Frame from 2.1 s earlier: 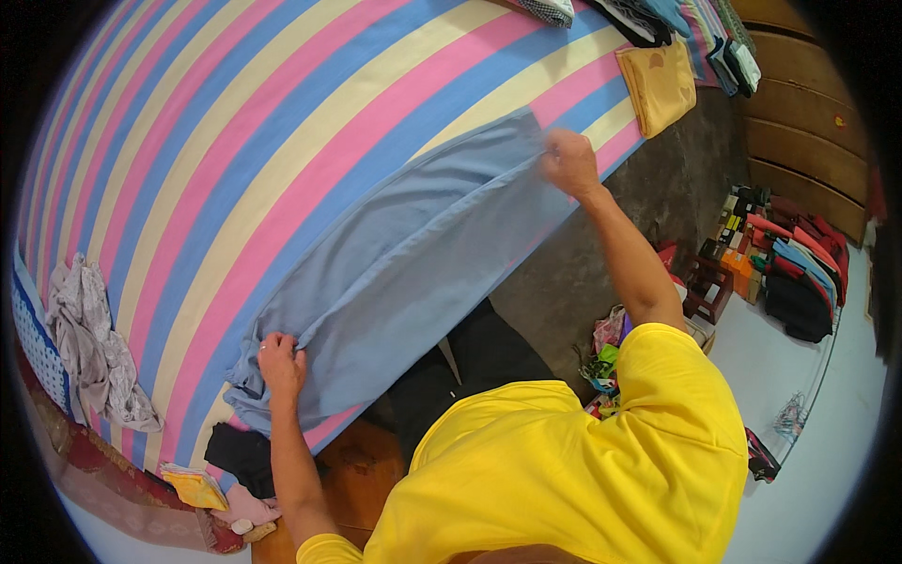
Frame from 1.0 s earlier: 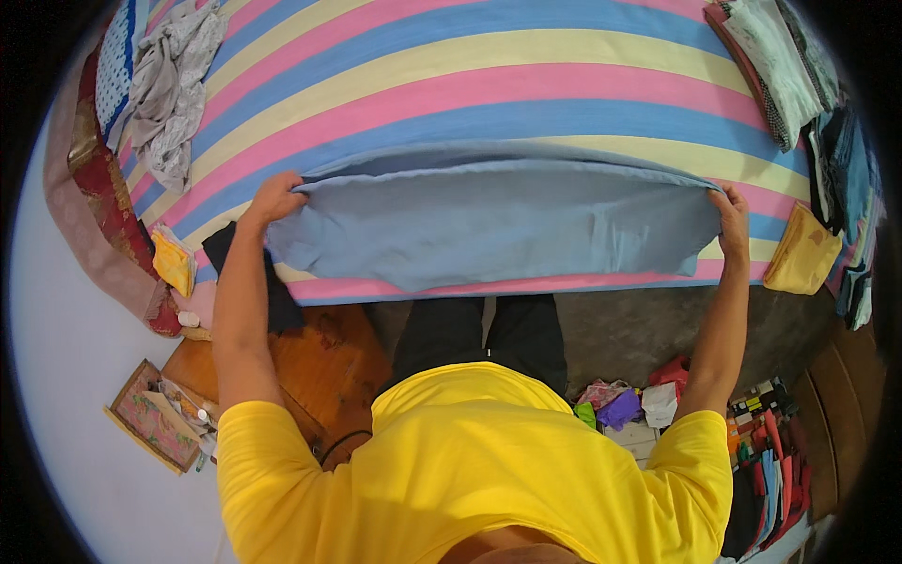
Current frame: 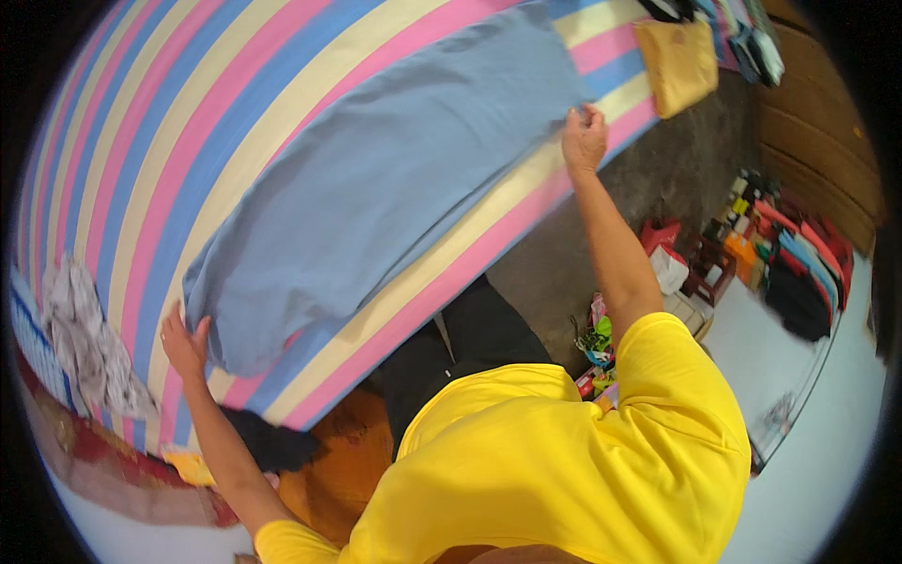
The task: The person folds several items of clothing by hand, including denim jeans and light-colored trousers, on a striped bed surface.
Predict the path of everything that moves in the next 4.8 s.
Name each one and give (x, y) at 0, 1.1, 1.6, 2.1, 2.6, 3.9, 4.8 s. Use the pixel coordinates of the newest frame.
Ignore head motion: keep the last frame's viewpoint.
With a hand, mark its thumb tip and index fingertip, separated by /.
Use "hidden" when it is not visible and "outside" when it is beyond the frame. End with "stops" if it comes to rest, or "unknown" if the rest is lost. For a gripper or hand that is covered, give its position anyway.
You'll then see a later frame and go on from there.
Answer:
light blue trousers: (381, 183) (392, 154) (438, 171) (407, 185) (406, 187) (381, 220) (372, 221)
left hand: (198, 316)/(179, 305) (344, 319)/(341, 323) (392, 326)/(387, 323) (406, 317)/(402, 315) (435, 289)/(423, 267) (253, 289)/(236, 290) (256, 250)/(241, 233)
right hand: (567, 109)/(584, 105) (560, 96)/(562, 93) (586, 79)/(588, 74) (562, 25)/(573, 29) outside (320, 234)/(292, 209) (449, 83)/(435, 73)

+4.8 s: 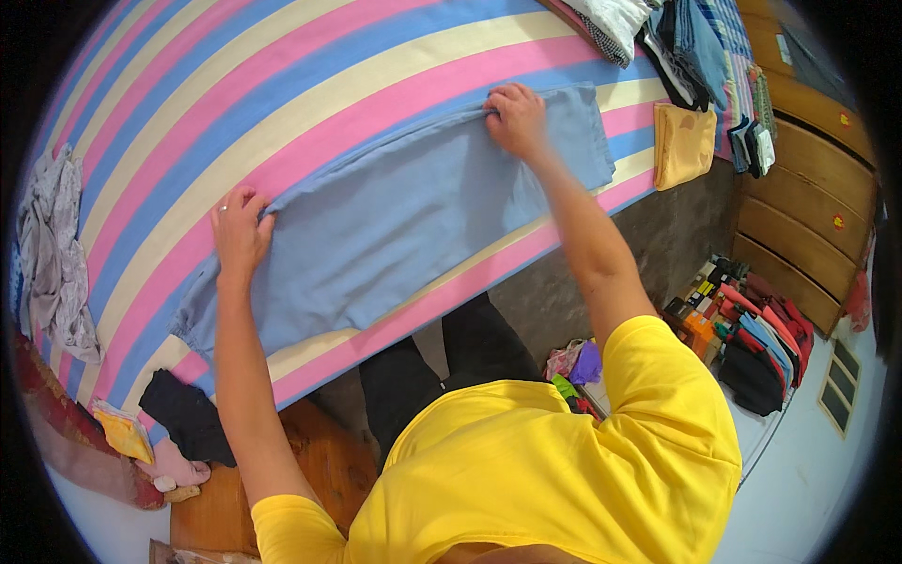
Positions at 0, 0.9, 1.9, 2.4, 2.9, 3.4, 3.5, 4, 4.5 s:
light blue trousers: (395, 219) (445, 187) (455, 184) (404, 206) (385, 212) (320, 247) (315, 246) (294, 271) (288, 272)
left hand: (268, 213)/(259, 190) (355, 205)/(333, 166) (465, 265)/(478, 236) (465, 260)/(475, 230) (476, 275)/(466, 242) (327, 252)/(333, 235) (339, 252)/(327, 236) (234, 327)/(224, 316) (206, 308)/(198, 307)
right hand: (497, 115)/(488, 103) (606, 91)/(613, 82) (600, 169)/(607, 166) (579, 103)/(585, 89) (590, 149)/(587, 135) (386, 277)/(368, 241) (392, 266)/(375, 234) (442, 182)/(446, 161) (383, 214)/(400, 190)

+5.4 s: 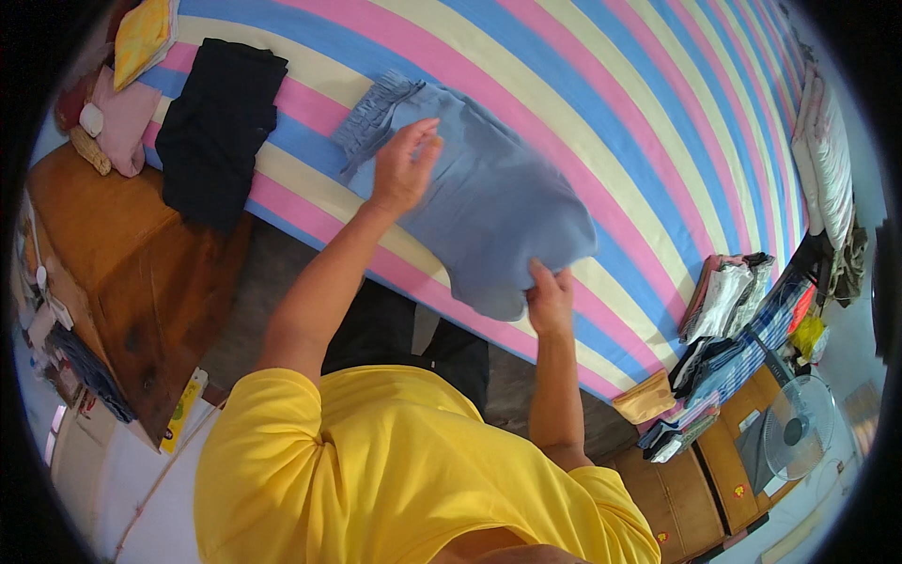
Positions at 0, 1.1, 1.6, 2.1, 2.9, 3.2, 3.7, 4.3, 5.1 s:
light blue trousers: (479, 197) (494, 198) (661, 332) (716, 311) (731, 322) (731, 327) (713, 300) (711, 306) (719, 309)
left hand: (446, 154)/(440, 121) (467, 221)/(471, 180) (575, 354)/(583, 332) (567, 363)/(563, 349) (612, 335)/(617, 317) (722, 325)/(738, 324) (723, 256)/(733, 236) (722, 255)/(737, 248) (737, 279)/(751, 270)
right hand: (534, 258)/(535, 244) (445, 188)/(473, 164) (662, 328)/(660, 310) (692, 287)/(705, 281) (730, 297)/(740, 302) (717, 300)/(730, 310) (707, 306)/(711, 317) (721, 319)/(715, 319) (705, 296)/(716, 301)

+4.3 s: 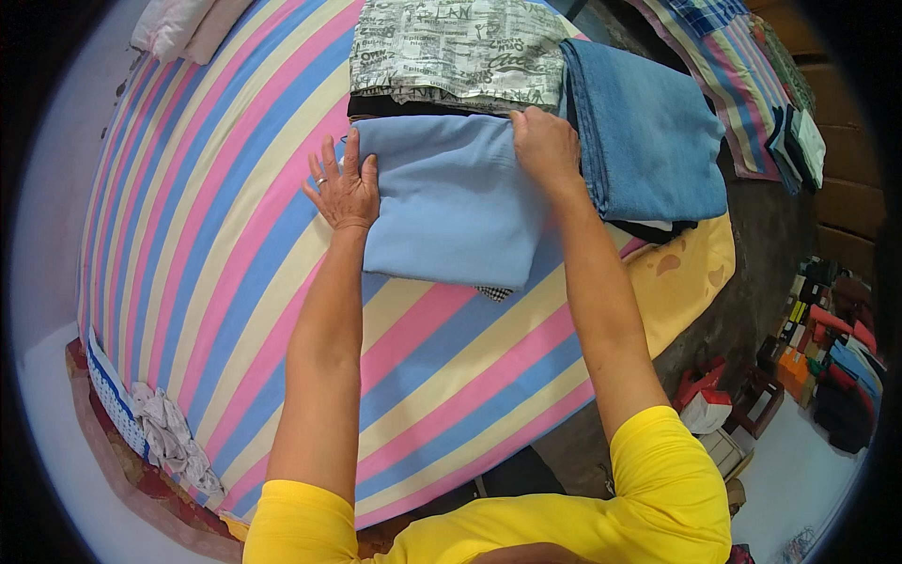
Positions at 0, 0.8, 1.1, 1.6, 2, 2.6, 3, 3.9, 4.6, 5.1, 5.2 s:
light blue trousers: (448, 200) (440, 194) (435, 192) (423, 183) (437, 178) (434, 214) stops
light beige trousers: (163, 437) (163, 437) (163, 437) (163, 437) (163, 437) (163, 437) (163, 437) (244, 515) outside outside outside
grey-white patterned garment: (193, 462) (193, 462) (193, 462) (193, 462) (193, 462) (193, 462) (193, 462) (218, 495) (294, 561) outside outside
left hand: (373, 159)/(349, 132) (389, 134)/(359, 102) (387, 122)/(360, 123) (418, 240)/(406, 189) (395, 397)/(375, 377) (306, 463)/(288, 455) (196, 451)/(179, 447) outside outside outside outside
right hand: (514, 116)/(525, 121) (451, 188)/(471, 142) (443, 190)/(462, 142) (443, 178)/(458, 133) (469, 158)/(483, 117) (293, 435)/(274, 415) (281, 429)/(268, 411) (276, 434)/(264, 421) outside unknown

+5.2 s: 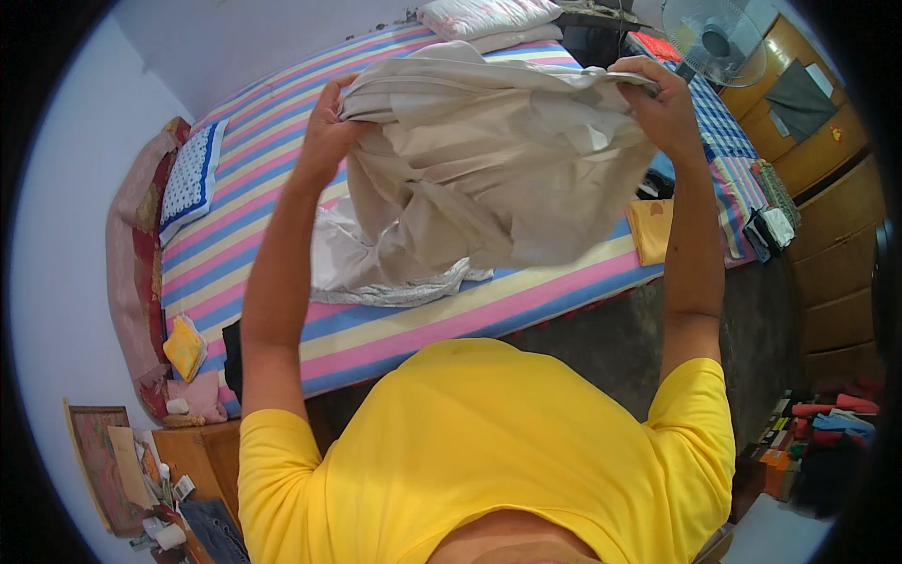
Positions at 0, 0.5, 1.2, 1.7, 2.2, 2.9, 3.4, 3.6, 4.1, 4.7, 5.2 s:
light beige trousers: (486, 162) (460, 154) (668, 209) (640, 282) (549, 240) (451, 135) (548, 154) (547, 157) (554, 185) (440, 224) (445, 220)
grey-white patterned garment: (395, 286) (395, 286) (395, 286) (371, 259) (302, 239) (223, 266) stops
left hand: (384, 118)/(375, 76) outside (380, 204)/(373, 176) (412, 309)/(416, 281) (236, 255)/(234, 262) (352, 125)/(330, 80) (455, 166)/(436, 113) (503, 172)/(480, 130) (484, 209)/(514, 229) (326, 156)/(420, 131) (338, 154)/(393, 133)
right hand: (625, 80)/(618, 65) (511, 74)/(514, 34) (656, 267)/(662, 246) (748, 255)/(756, 235) (716, 173)/(718, 152) outside outside outside (581, 20)/(578, 16) (504, 110)/(506, 112) (511, 129)/(503, 134)

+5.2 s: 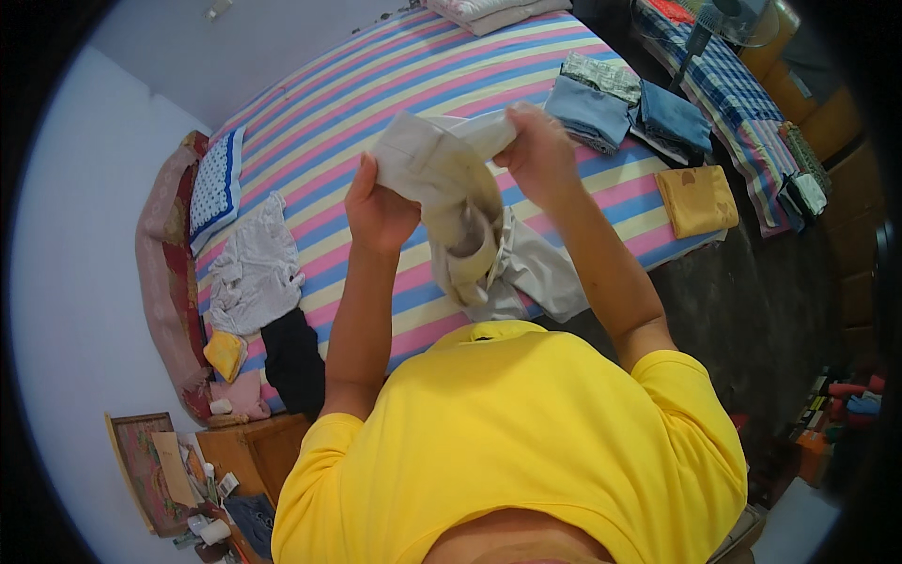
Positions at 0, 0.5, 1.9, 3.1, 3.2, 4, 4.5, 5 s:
light beige trousers: (465, 211) (432, 210) (463, 244) (395, 270) (395, 268) (449, 263) (438, 265) (436, 251)
left hand: (348, 157)/(402, 130) (355, 153)/(381, 132) (248, 304)/(265, 280) (348, 285)/(341, 275) (345, 285)/(340, 277) (369, 315)/(348, 326) (381, 316)/(357, 337) (316, 314)/(317, 318)
right hand: (522, 112)/(514, 118) (449, 259)/(443, 229) (665, 69)/(660, 67) (536, 294)/(539, 288) (544, 286)/(546, 280) (590, 222)/(598, 226) (679, 227)/(679, 227) (674, 167)/(675, 165)

